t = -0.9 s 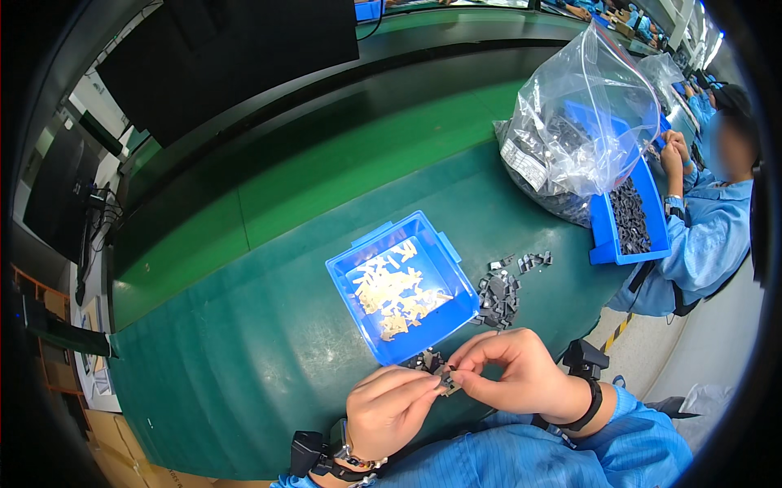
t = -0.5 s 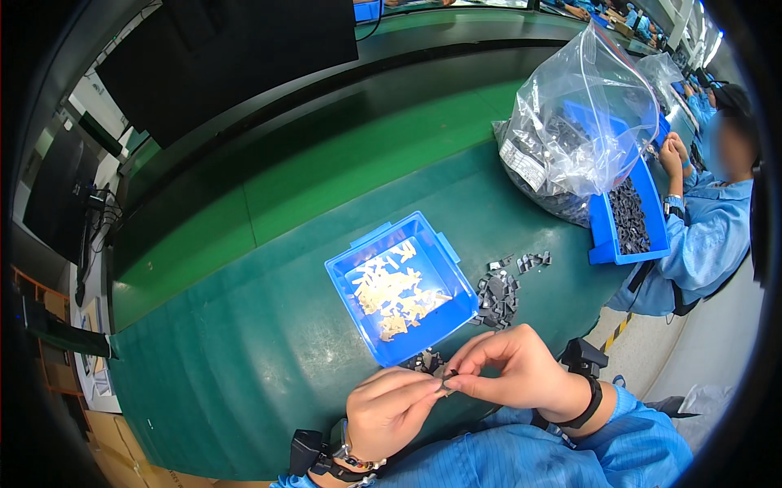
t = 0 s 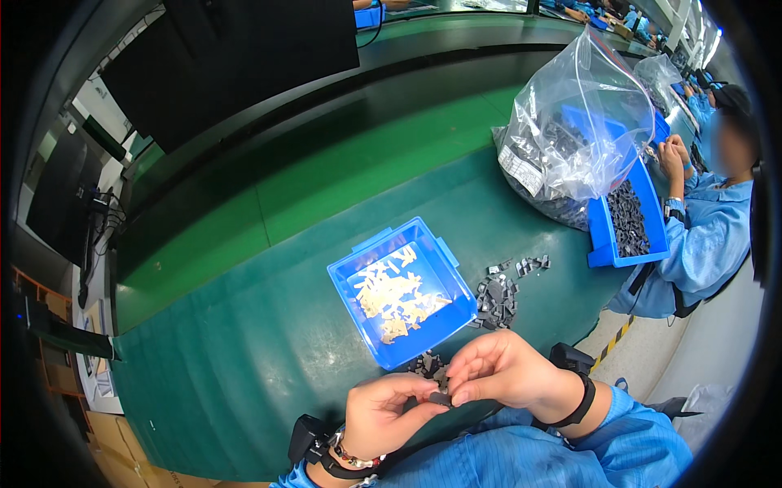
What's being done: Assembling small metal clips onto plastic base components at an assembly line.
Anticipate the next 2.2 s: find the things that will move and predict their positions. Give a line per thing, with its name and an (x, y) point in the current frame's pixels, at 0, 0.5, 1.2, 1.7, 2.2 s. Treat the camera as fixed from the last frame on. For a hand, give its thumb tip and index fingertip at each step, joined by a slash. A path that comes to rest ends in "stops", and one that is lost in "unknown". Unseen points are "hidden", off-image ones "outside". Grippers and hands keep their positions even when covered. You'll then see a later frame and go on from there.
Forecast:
small black plastic base with metal clip: (442, 393) (442, 401) (635, 235) hidden hidden
left hand: (439, 408)/(435, 389) (439, 414)/(425, 362) (390, 382)/(386, 368) (393, 375)/(388, 367) (398, 379)/(395, 373)
right hand: (457, 397)/(447, 376) (453, 416)/(438, 402) (634, 240)/(635, 220) (465, 394)/(454, 376) (459, 396)/(456, 388)

